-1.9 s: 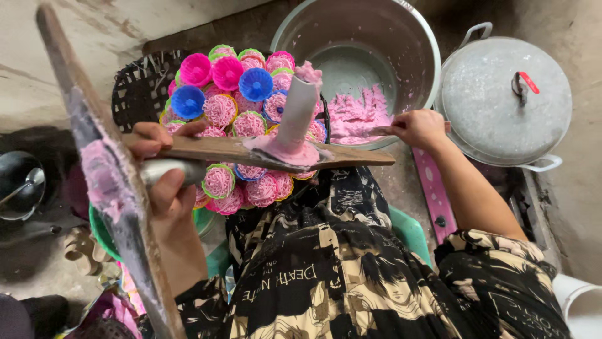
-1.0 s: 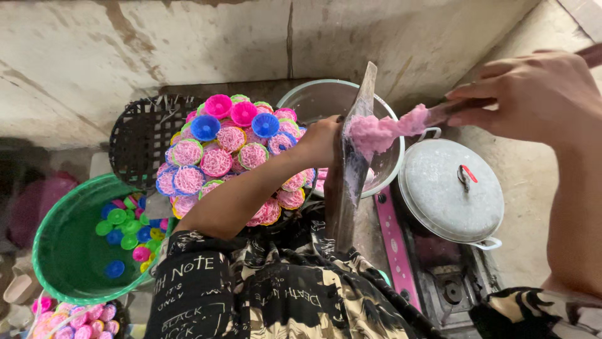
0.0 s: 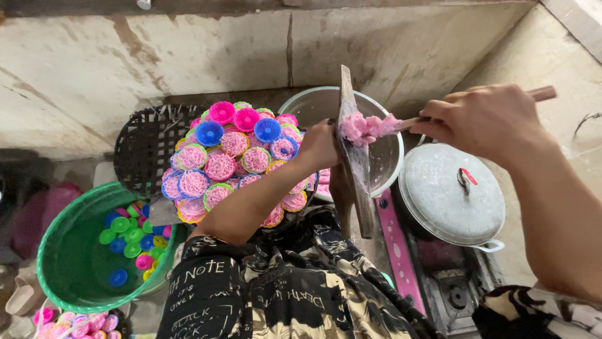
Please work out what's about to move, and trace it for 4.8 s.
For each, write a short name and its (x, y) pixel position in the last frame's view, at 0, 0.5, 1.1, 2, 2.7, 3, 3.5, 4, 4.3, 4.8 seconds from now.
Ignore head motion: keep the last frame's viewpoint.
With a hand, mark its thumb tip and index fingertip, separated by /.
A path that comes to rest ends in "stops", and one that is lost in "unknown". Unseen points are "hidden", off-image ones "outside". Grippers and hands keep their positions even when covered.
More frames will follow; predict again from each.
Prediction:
wooden press handle with metal barrel: (352, 137) (333, 128) (328, 125) (333, 125) (211, 98) (219, 118) (251, 151) (265, 159) (263, 120) (299, 120)
wooden press handle with white plunger: (340, 193) (335, 192) (343, 185) (341, 188) (304, 164) (308, 185) (337, 120) (287, 142) (302, 107) (330, 97)
wooden dough spatula: (442, 117) (451, 112) (409, 146) (392, 147) (359, 180) (360, 178) stops
left hand: (344, 143)/(340, 133) (326, 133)/(324, 122) (331, 129)/(325, 117) (328, 128)/(325, 126) (257, 123)/(255, 102) (246, 138)/(243, 99) (259, 159)/(257, 127) (267, 168)/(264, 146) (267, 127)/(269, 77) (231, 29)/(261, 42)
right hand: (419, 134)/(439, 118) (432, 121)/(428, 112) (411, 152)/(417, 147) (390, 153)/(400, 146) (346, 161)/(339, 152) (357, 162)/(300, 177) (324, 158)/(349, 100) (286, 191)/(292, 123) (325, 158)/(299, 150) (370, 124)/(344, 143)

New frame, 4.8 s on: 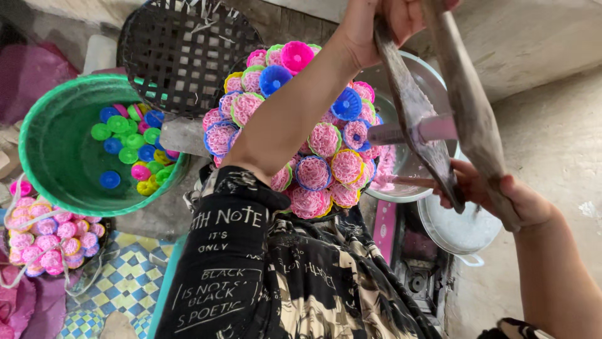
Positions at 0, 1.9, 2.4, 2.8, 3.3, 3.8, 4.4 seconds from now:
wooden press handle with metal barrel: (417, 130) (393, 99) (380, 87) (368, 90) (387, 89) (332, 140) (258, 207)
wooden press handle with white plunger: (475, 124) (429, 86) (412, 79) (393, 84) (410, 82) (298, 124) (227, 170)
left hand: outside/(421, 7) outside outside unknown
right hand: (512, 182)/(441, 165) (471, 114)/(432, 145) (447, 107)/(427, 136) (428, 116)/(416, 139) (446, 121)/(414, 141) (379, 152)/(381, 141) (369, 152)/(373, 151)

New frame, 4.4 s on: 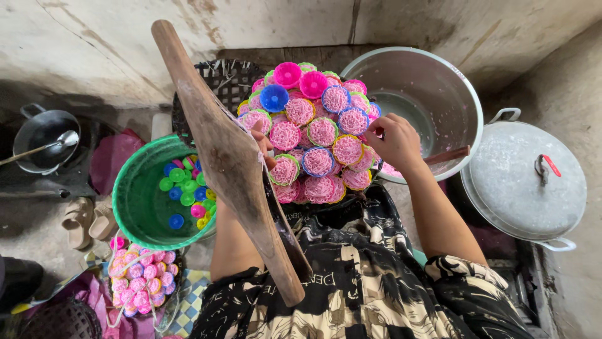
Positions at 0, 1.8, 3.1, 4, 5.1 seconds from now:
wooden press handle with metal barrel: (263, 193) (369, 129) (276, 108) (291, 116) (406, 116)
wooden press handle with white plunger: (230, 165) (524, 144) (404, 108) (407, 125) (427, 162)
wooden dough spatula: (435, 159) (435, 159) (450, 160) (414, 160) (559, 108)
left hand: (248, 148)/(257, 134) (401, 146)/(399, 111) (310, 114)/(302, 88) (319, 125)/(309, 98) (417, 136)/(410, 106)
right hand: (368, 134)/(373, 132) outside (437, 165)/(450, 168) (396, 162)/(402, 161) (572, 129)/(548, 128)

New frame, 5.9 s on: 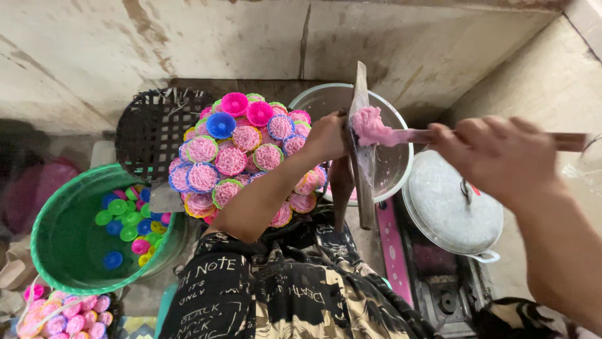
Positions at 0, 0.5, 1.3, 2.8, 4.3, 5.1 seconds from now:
wooden press handle with metal barrel: (362, 132) (372, 133) (366, 121) (347, 113) (164, 46) (238, 135)
wooden press handle with white plunger: (340, 184) (348, 180) (348, 171) (348, 172) (318, 129) (282, 121)
wooden dough spatula: (461, 138) (459, 130) (472, 109) (408, 147) hidden (370, 179)
left hand: (356, 137)/(352, 123) (370, 142)/(365, 126) (362, 131)/(357, 113) (343, 116)/(342, 105) (233, 76)/(224, 45) (237, 146)/(237, 123)
right hand: (457, 150)/(446, 130) (464, 137)/(488, 132) (488, 118)/(500, 111) (411, 153)/(423, 147) (380, 150)/(335, 146) (282, 166)/(272, 98)

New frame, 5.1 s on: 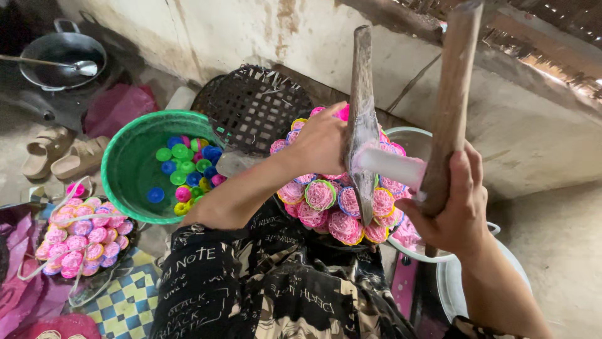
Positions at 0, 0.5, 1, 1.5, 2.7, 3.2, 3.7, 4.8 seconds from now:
wooden press handle with metal barrel: (362, 153) (369, 132) (406, 145) (362, 115) (356, 114) (362, 103) (381, 95) (362, 96)
wooden press handle with white plunger: (440, 169) (413, 130) (496, 132) (399, 101) (381, 104) (387, 98) (404, 85) (378, 89)
left hand: (357, 163)/(366, 143) (371, 147)/(380, 116) (394, 51)/(400, 43) (322, 10)/(361, 15) (315, 21)/(329, 46) unknown
right hand: (402, 202)/(462, 154) (401, 171)/(433, 103) (522, 191)/(415, 200) (434, 136)/(391, 148) (406, 149)/(397, 147) (420, 139)/(394, 144) (440, 111)/(416, 134) (404, 114)/(402, 132)

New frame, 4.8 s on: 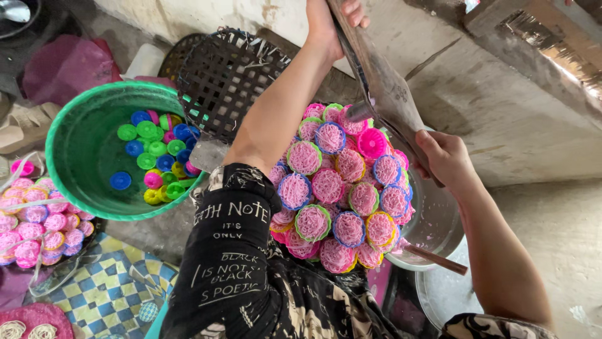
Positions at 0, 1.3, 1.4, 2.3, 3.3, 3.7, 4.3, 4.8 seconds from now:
wooden press handle with metal barrel: (373, 105) (485, 267) (487, 281) hidden (376, 261) (404, 269) (436, 292) (374, 250)
wooden press handle with white plunger: (393, 99) (516, 260) (578, 320) hidden (478, 282) (488, 276) (510, 295) (449, 305)
wooden dough spatula: (431, 257) (431, 257) (431, 257) hidden hidden hidden hidden (475, 275)
left hand: outside (480, 238)/(499, 224) (465, 282)/(470, 271) unknown
right hand: (420, 133)/(414, 151) (572, 248)/(551, 226) (534, 315)/(551, 319) (306, 272)/(302, 252) (430, 259)/(433, 262) (407, 256)/(411, 255) (404, 260)/(407, 259) (487, 288)/(487, 289)

